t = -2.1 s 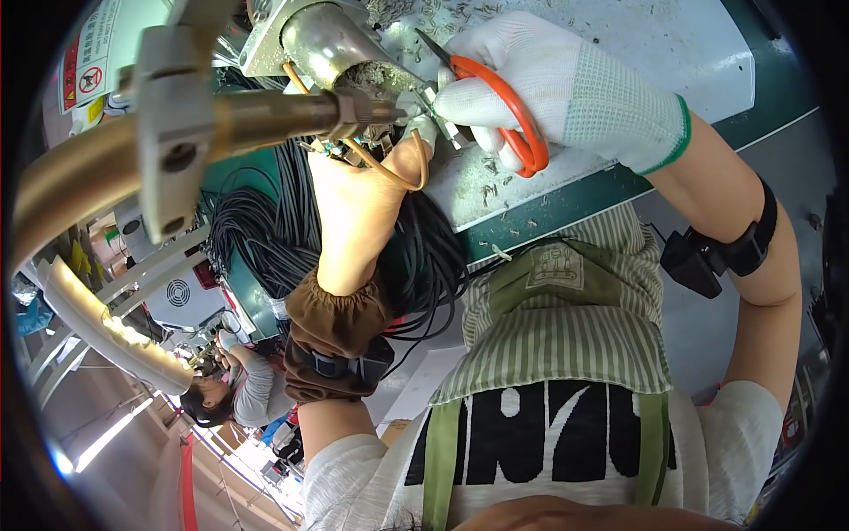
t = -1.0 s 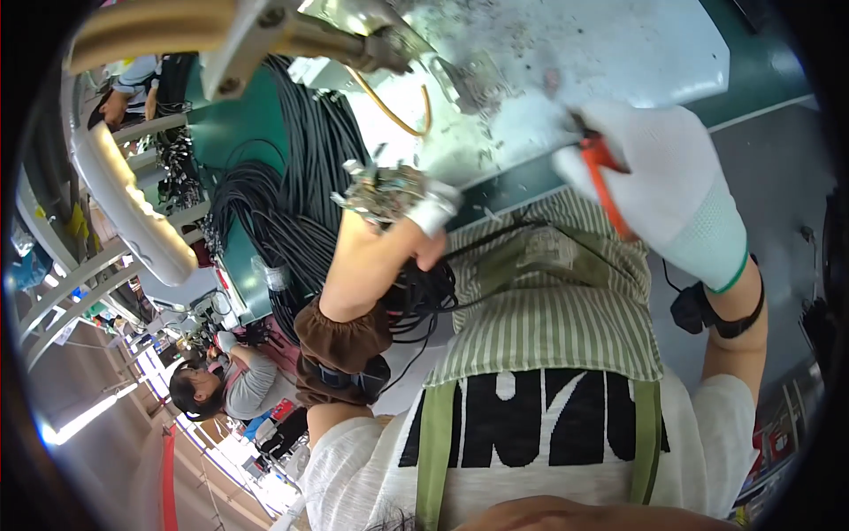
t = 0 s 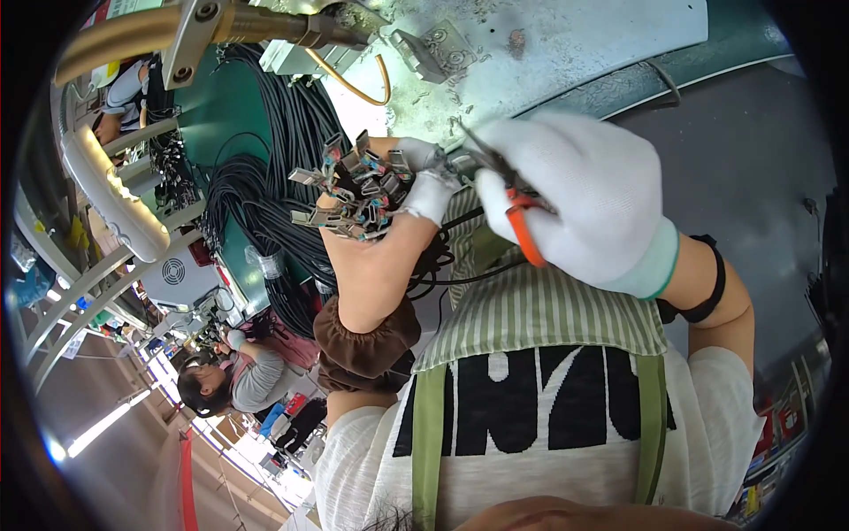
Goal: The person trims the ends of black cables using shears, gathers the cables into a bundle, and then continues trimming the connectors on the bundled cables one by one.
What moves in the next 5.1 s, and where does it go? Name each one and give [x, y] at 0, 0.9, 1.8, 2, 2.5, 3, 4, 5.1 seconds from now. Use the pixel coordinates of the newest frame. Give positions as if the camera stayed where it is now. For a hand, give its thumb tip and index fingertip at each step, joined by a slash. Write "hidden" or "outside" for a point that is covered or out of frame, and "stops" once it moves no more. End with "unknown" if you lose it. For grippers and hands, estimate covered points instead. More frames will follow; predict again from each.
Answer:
orange-handled shears: [515, 203] [516, 231] [513, 104] [517, 104] [500, 105] [579, 167] [560, 262] [519, 246]
bundle of black cables with metal connectors: [358, 189] [393, 199] [425, 234] [427, 236] [427, 240] [372, 209] [448, 324] [397, 242]
left hand: [439, 186]/[422, 160] [459, 195]/[441, 171] [418, 126]/[406, 141] [428, 123]/[408, 136] [414, 130]/[395, 151] [423, 211]/[432, 212] [465, 270]/[487, 247] [456, 219]/[428, 195]
right hand: [498, 182]/[496, 155] [502, 213]/[511, 208] [475, 139]/[485, 133] [478, 147]/[486, 138] [474, 142]/[477, 130] [547, 164]/[568, 152] [506, 240]/[518, 238] [505, 236]/[510, 226]

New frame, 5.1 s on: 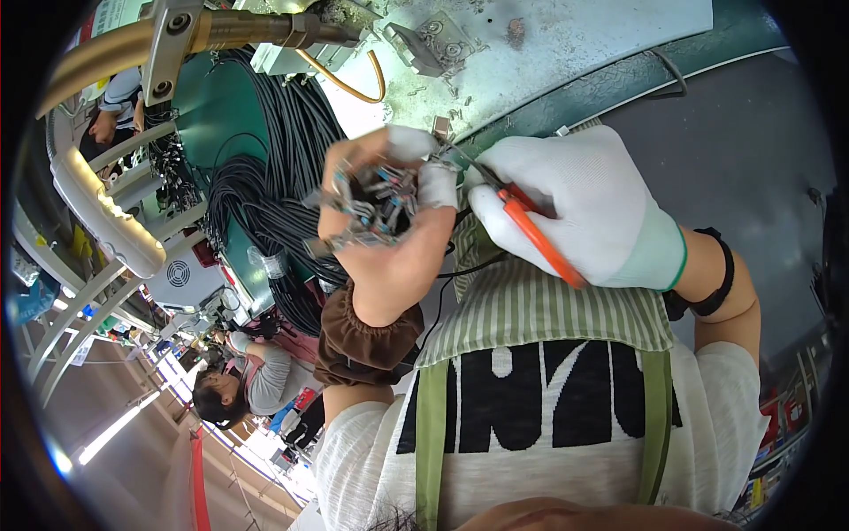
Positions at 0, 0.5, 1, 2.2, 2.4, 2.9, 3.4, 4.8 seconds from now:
orange-handled shears: [512, 203] [497, 199] [534, 83] [489, 48] [485, 46] [498, 152] [523, 149] [500, 191]
bundle of black cables with metal connectors: [375, 202] [356, 177] [404, 213] [419, 200] [418, 195] [413, 187] [387, 221] [367, 174]
left hand: [439, 176]/[406, 150] [439, 174]/[410, 146] [382, 121]/[386, 127] [398, 82]/[395, 112] [397, 82]/[392, 121] [463, 201]/[460, 191] [448, 191]/[435, 164] [443, 166]/[415, 139]
right hand: [495, 192]/[500, 181] [489, 169]/[495, 155] [491, 95]/[504, 87] [468, 104]/[482, 97] [455, 77]/[462, 67] [460, 140]/[478, 123] [487, 156]/[527, 167] [496, 160]/[502, 145]

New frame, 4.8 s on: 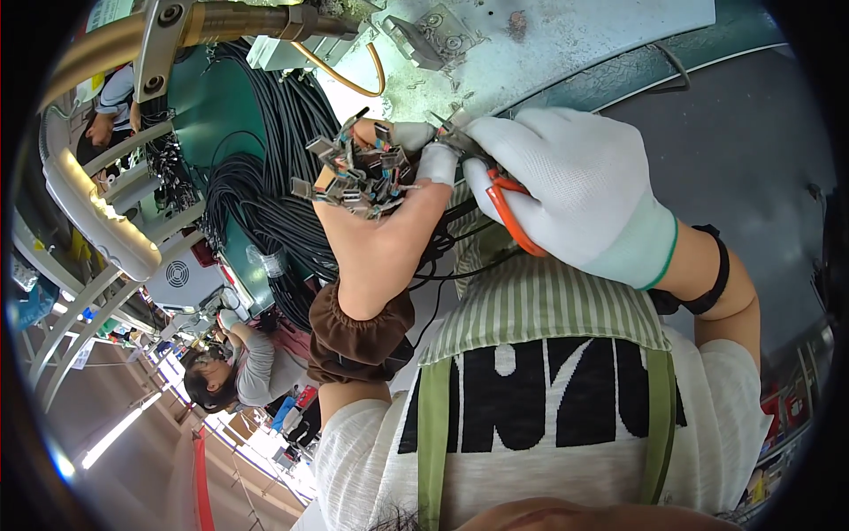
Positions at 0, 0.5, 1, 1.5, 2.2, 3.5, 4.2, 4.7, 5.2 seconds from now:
orange-handled shears: [496, 186] [549, 88] [477, 30] [503, 182] [521, 183] [480, 47] [537, 117] [476, 151] [551, 145]
bundle of black cables with metal connectors: [361, 170] [410, 216] [413, 184] [358, 165] [347, 159] [420, 201] [358, 184] [381, 163] [361, 154]
left hand: [438, 161]/[410, 134] [383, 112]/[385, 103] [387, 71]/[382, 90] [421, 163]/[407, 160] [412, 151]/[401, 137] [404, 91]/[384, 109] [436, 196]/[439, 175] [456, 189]/[442, 137] [452, 185]/[456, 134]
right hand: [492, 155]/[498, 140] [500, 94]/[514, 95] [462, 68]/[442, 44] [489, 158]/[491, 121] [490, 165]/[497, 155] [454, 88]/[477, 86] [514, 116]/[534, 94] [462, 154]/[473, 140] [522, 118]/[530, 111]

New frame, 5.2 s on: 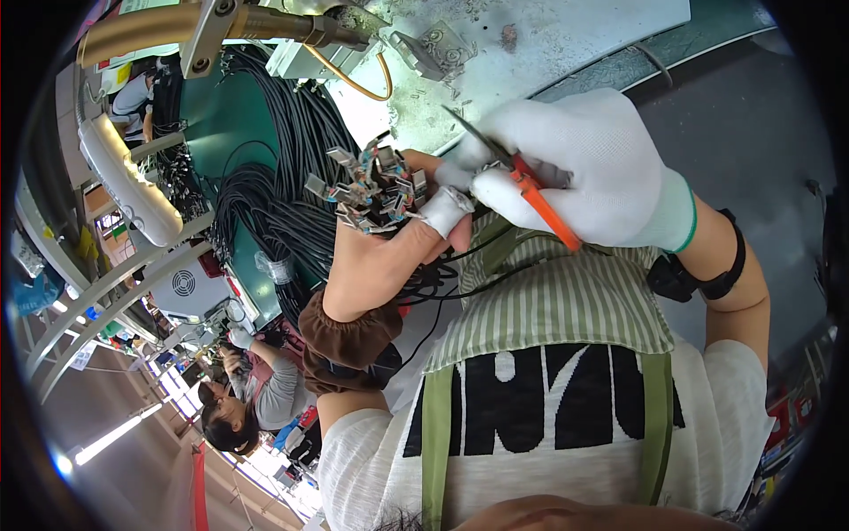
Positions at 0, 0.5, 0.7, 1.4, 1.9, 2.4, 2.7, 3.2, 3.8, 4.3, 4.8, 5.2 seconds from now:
orange-handled shears: [523, 181] [559, 235] [505, 231] [509, 232] [489, 225] [550, 170] [467, 92] [488, 95] [483, 113] [569, 119] [497, 193] [513, 185]
bundle of black cables with metal connectors: [374, 189] [454, 304] [371, 242] [386, 251] [366, 216] [402, 251] [407, 218] [426, 224] [430, 241] [412, 257] [418, 207] [376, 198]
left hand: [448, 214]/[451, 171] [474, 250]/[491, 228] [449, 234]/[440, 208] [444, 203]/[414, 178] [439, 202]/[413, 180] [386, 179]/[390, 180] [391, 119]/[392, 137] [420, 135]/[405, 153] [428, 143]/[414, 151] [379, 178]/[394, 177] [486, 233]/[462, 193] [461, 225]/[450, 199]
right hand: [498, 161]/[507, 153] [514, 218]/[542, 250] [480, 242]/[493, 229] [488, 230]/[498, 219] [480, 199]/[490, 188] [502, 174]/[516, 178] [449, 102]/[460, 91] [468, 131]/[468, 116] [458, 136]/[460, 126] [518, 130]/[533, 121] [481, 194]/[481, 182] [487, 190]/[495, 178]

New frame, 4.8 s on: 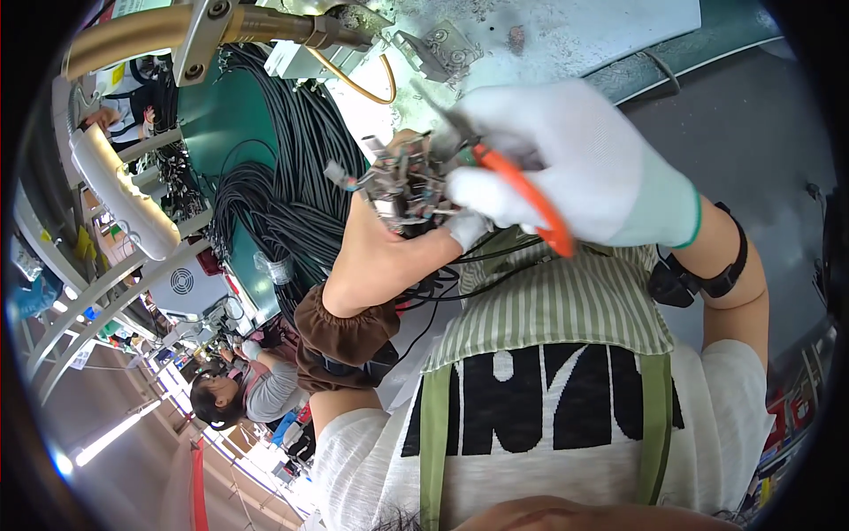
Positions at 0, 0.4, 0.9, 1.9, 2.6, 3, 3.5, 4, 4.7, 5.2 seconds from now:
orange-handled shears: [499, 166] [518, 155] [558, 201] [507, 203] [509, 216] [492, 209] [512, 112] [481, 63] [510, 64] [572, 61]
bundle of black cables with metal connectors: [406, 183] [357, 172] [473, 292] [349, 167] [412, 233] [359, 197] [412, 237] [422, 222] [443, 210] [407, 221]
left hand: [485, 214]/[457, 168] [455, 204]/[443, 175] [498, 246]/[488, 200] [436, 176]/[424, 146] [442, 194]/[419, 158] [445, 197]/[405, 163] [370, 146]/[375, 157] [402, 103]/[393, 131] [442, 99]/[426, 124] [358, 127]/[377, 126]
right hand: [479, 167]/[479, 154] [486, 160]/[497, 147] [498, 177]/[522, 208] [506, 176]/[508, 152] [487, 208]/[497, 192] [475, 182]/[489, 173] [480, 128]/[494, 120] [450, 101]/[466, 90] [491, 93]/[497, 74] [528, 64]/[559, 68]

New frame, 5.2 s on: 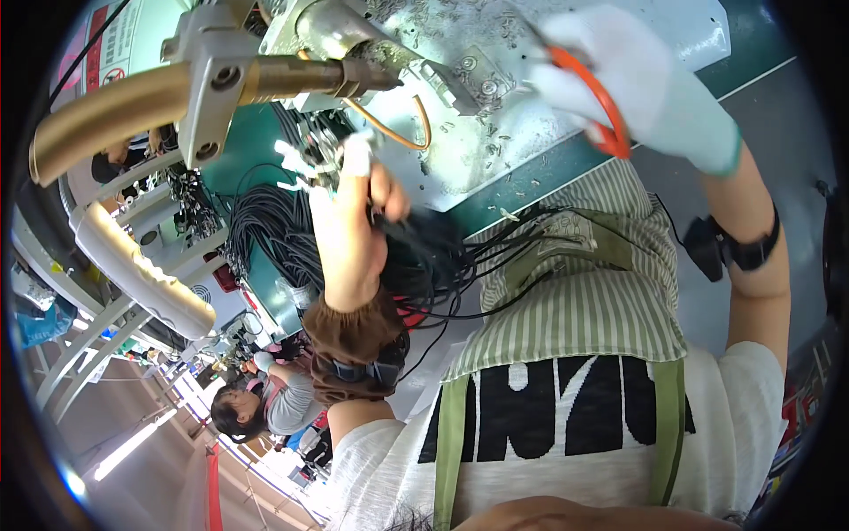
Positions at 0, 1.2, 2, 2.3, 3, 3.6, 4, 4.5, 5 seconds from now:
orange-handled shears: [578, 74] [525, 207] [529, 229] [541, 245] [519, 246] [520, 127] [485, 95] [500, 96] [499, 93]
bundle of black cables with metal connectors: [419, 242] [374, 250] [380, 209] [430, 269] [380, 229] [433, 243] [434, 247] [438, 240] [439, 238]
left hand: [365, 150]/[385, 147] [460, 232]/[427, 182] [464, 211]/[438, 175] [476, 228]/[441, 200] [459, 223]/[430, 191] [388, 155]/[392, 155] [407, 135]/[407, 153] [433, 143]/[419, 148] [430, 131]/[409, 147]
right hand: [534, 81]/[566, 82] [494, 209]/[500, 209] [542, 191]/[542, 172] [522, 239]/[536, 229] [505, 228]/[515, 218] [485, 134]/[506, 128] [472, 134]/[458, 118] [483, 137]/[470, 110] [478, 130]/[469, 109]

